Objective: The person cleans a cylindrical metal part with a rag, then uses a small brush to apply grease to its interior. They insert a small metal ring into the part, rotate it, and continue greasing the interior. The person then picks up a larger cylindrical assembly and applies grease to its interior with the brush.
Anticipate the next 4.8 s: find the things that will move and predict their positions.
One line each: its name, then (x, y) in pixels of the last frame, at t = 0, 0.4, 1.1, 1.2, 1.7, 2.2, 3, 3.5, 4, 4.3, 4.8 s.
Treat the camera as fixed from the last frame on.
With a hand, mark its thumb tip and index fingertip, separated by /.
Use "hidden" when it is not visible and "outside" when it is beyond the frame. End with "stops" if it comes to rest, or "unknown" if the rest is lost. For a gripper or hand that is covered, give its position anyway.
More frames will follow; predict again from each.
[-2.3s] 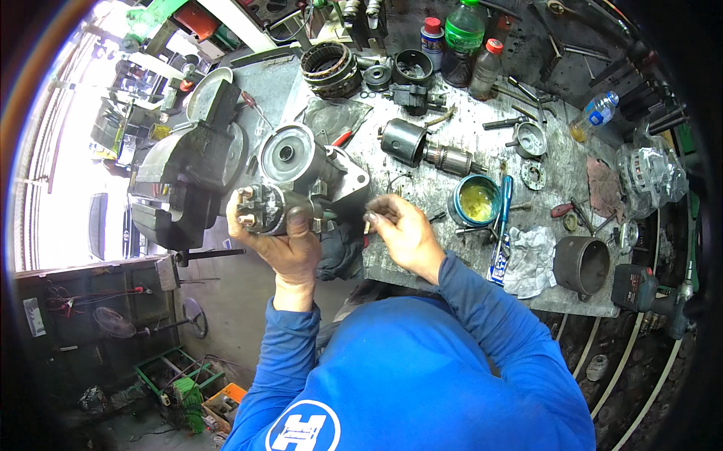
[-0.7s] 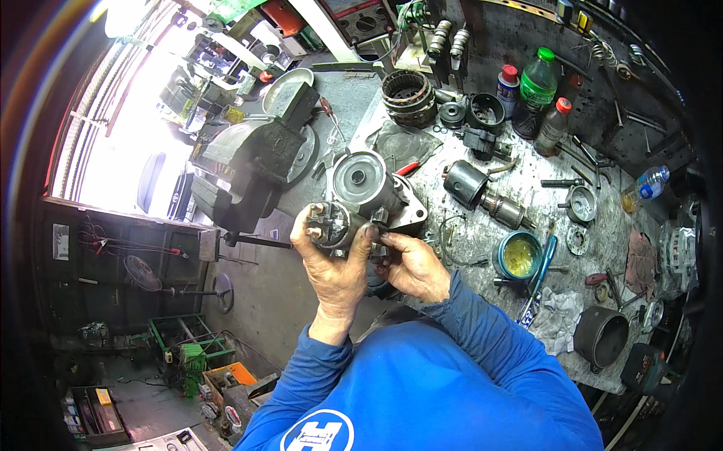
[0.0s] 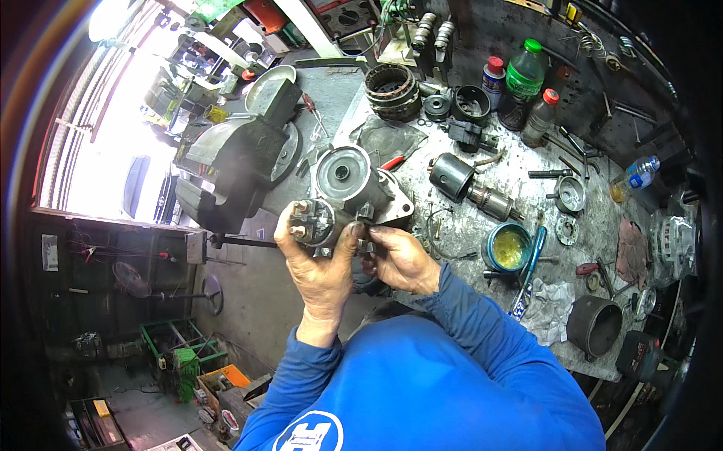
starter motor housing with solenoid: (346, 203) (347, 202) (346, 203) (344, 203) (344, 201) (342, 204) (344, 203) (331, 208) (338, 217) (373, 194) (389, 172)
small metal bolt: hidden hidden hidden hidden hidden hidden (446, 229) (459, 231) (414, 224) (382, 220) (420, 192)
left hand: (357, 228)/(297, 204) (357, 227)/(295, 204) (362, 233)/(301, 204) (362, 233)/(302, 205) (361, 229)/(301, 203) (362, 230)/(298, 203) (337, 238)/(293, 197) (327, 239)/(333, 182) (318, 227)/(365, 182) (388, 193)/(393, 137) (417, 147)/(400, 105)
right hand: (372, 226)/(357, 230) (370, 230)/(358, 231) (376, 228)/(363, 233) (377, 228)/(363, 234) (379, 228)/(365, 234) (372, 228)/(358, 232) (437, 235)/(447, 235) (454, 237)/(461, 237) (341, 251)/(346, 214) (392, 232)/(394, 216) (420, 199)/(413, 191)

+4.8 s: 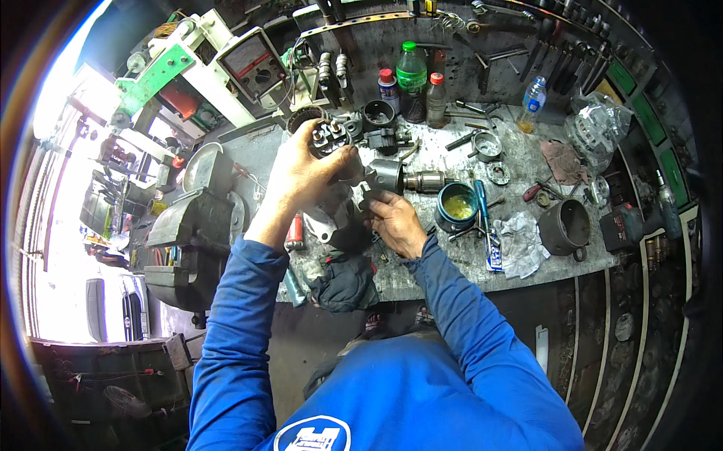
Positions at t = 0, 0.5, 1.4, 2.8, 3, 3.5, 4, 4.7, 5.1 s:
starter motor housing with solenoid: (337, 180) (333, 180) (335, 183) (343, 175) (346, 181) (349, 185) (346, 185) (324, 170) (317, 159)
left hand: (351, 150)/(326, 128) (348, 154)/(330, 134) (348, 149)/(330, 133) (363, 146)/(336, 129) (367, 141)/(333, 129) (369, 146)/(335, 128) (361, 150)/(337, 138) (324, 110)/(324, 117) (321, 97)/(328, 102)
right hand: (368, 203)/(360, 198) (359, 191)/(351, 183) (360, 178)/(342, 179) (374, 175)/(366, 180) (378, 174)/(371, 178) (380, 175)/(370, 178) (360, 199)/(353, 193) (510, 226)/(511, 225) (473, 193)/(484, 179)

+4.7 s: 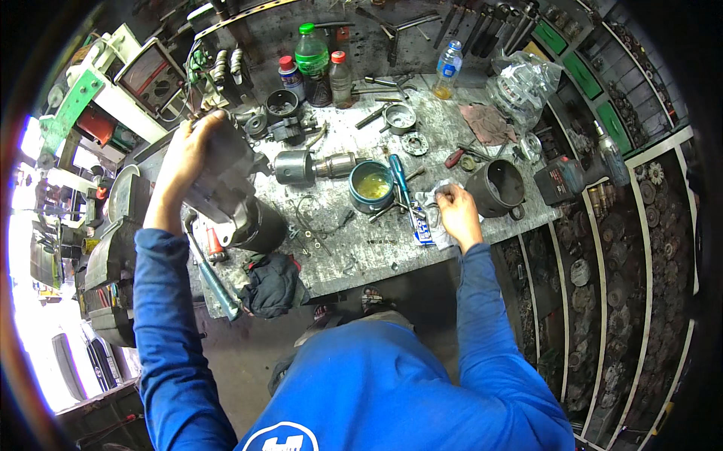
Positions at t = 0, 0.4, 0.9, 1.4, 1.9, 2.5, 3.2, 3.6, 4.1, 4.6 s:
starter motor housing with solenoid: (226, 175) (221, 164) (226, 159) (217, 163) (212, 164) (212, 164) (212, 166) (214, 169) (212, 170) (204, 175)
blue-handled screwdriver: (400, 180) (398, 167) (422, 163) (288, 190) (277, 189) (276, 189) (274, 191) (276, 196) (261, 195) (264, 206)
left hand: (216, 113)/(220, 120) (217, 98)/(227, 101) (222, 98)/(224, 100) (198, 103)/(210, 110) (188, 107)/(199, 113) (185, 108)/(198, 114) (181, 112)/(194, 115) (180, 116)/(195, 117) (177, 123)/(193, 122) (169, 125)/(184, 128)
right hand: (434, 196)/(436, 194) (391, 168)/(402, 152) (438, 143)/(451, 123) (323, 203)/(317, 196) (305, 202)/(303, 195) (305, 200)/(302, 196) (318, 194)/(305, 204) (312, 199)/(302, 207) (287, 208)/(285, 211) (279, 204)/(279, 217)

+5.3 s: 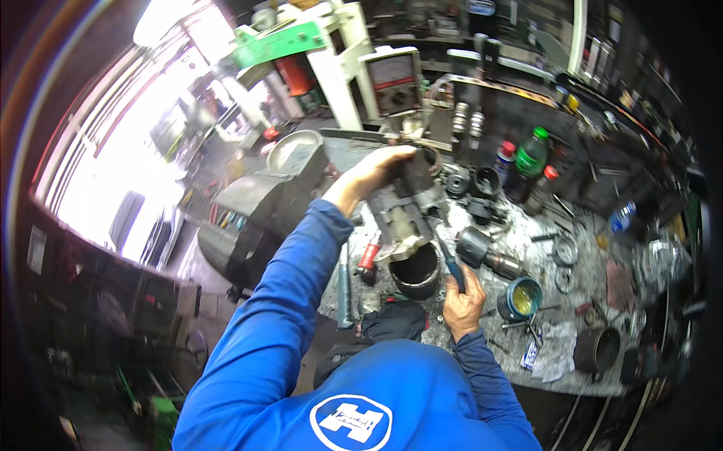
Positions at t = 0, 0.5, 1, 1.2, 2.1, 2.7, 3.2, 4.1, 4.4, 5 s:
starter motor housing with solenoid: (407, 206) (403, 200) (397, 201) (392, 203) (381, 202) stops
blue-handled screwdriver: (451, 263) (442, 251) (439, 259) (438, 255) (427, 253) (422, 253) (417, 254) (422, 253) stops
left hand: (403, 154)/(413, 153) (396, 147)/(407, 151) (381, 147)/(393, 152) (371, 149)/(384, 153) (356, 153)/(367, 154) (352, 154)/(361, 153) (351, 154)/(360, 155) stops
right hand: (447, 276)/(459, 269) (443, 270)/(443, 274) (448, 267)/(437, 269) (445, 272)/(445, 262) (431, 277)/(439, 263) (430, 272)/(425, 272) (421, 273)/(417, 278) (426, 272)/(435, 260) (430, 276)/(431, 271) (431, 272)/(438, 263)

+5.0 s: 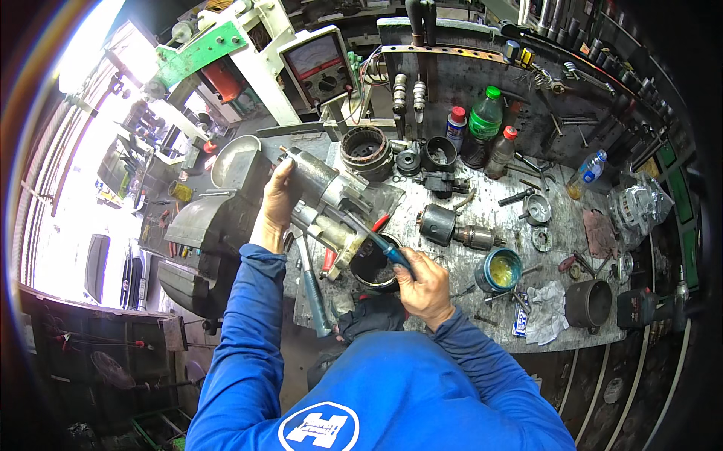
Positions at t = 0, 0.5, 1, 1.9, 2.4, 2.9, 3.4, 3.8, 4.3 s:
starter motor housing with solenoid: (325, 205) (328, 206) (322, 209) (325, 208) (322, 209) (323, 209) (313, 217) (306, 224) (293, 231)
blue-handled screwdriver: (386, 247) (387, 245) (379, 250) (378, 261) (384, 260) (379, 260) (409, 260) (393, 251) (381, 250)
left hand: (286, 163)/(299, 158) (283, 163)/(297, 161) (282, 165)/(296, 160) (285, 166)/(301, 161) (277, 165)/(300, 163) (281, 165)/(296, 162) (272, 180)/(299, 171) (254, 180)/(272, 180) (237, 191)/(266, 189)
right hand: (397, 265)/(403, 253) (398, 266)/(405, 249) (397, 261)/(387, 269) (392, 268)/(377, 281) (399, 261)/(388, 271) (392, 264)/(383, 272) (415, 283)/(418, 267) (405, 270)/(407, 252) (390, 268)/(391, 247)

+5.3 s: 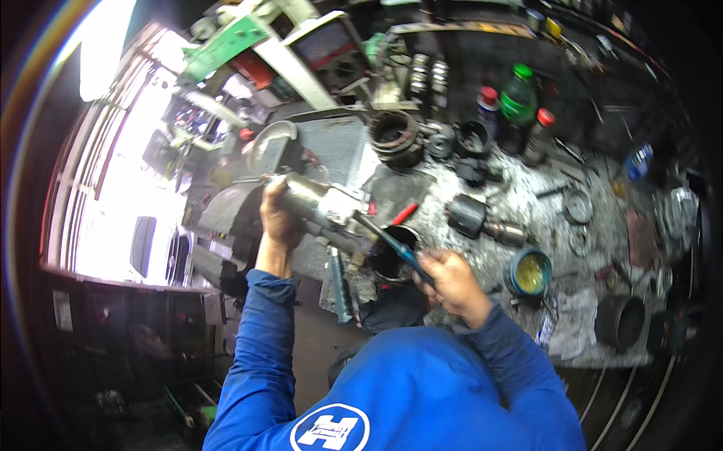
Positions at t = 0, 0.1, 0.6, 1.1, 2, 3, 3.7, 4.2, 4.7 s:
starter motor housing with solenoid: (328, 214) (330, 215) (341, 213) (343, 211) (342, 215) (328, 215) (323, 218) (322, 219) (329, 217)
blue-handled screwdriver: (402, 250) (402, 251) (417, 242) (420, 241) (422, 238) (402, 243) (398, 244) (395, 243) (404, 244)
left hand: (277, 180)/(311, 181) (282, 178)/(312, 176) (292, 179)/(324, 182) (295, 177)/(325, 180) (293, 178)/(322, 180) (278, 180)/(312, 182) (273, 183)/(305, 182) (271, 184)/(300, 183) (277, 181)/(310, 182)
right hand: (416, 257)/(413, 266) (417, 267)/(415, 271) (433, 267)/(439, 251) (432, 269)/(435, 251) (427, 265)/(429, 251) (418, 260)/(417, 250) (415, 271)/(417, 245) (415, 265)/(415, 246) (422, 268)/(422, 245)

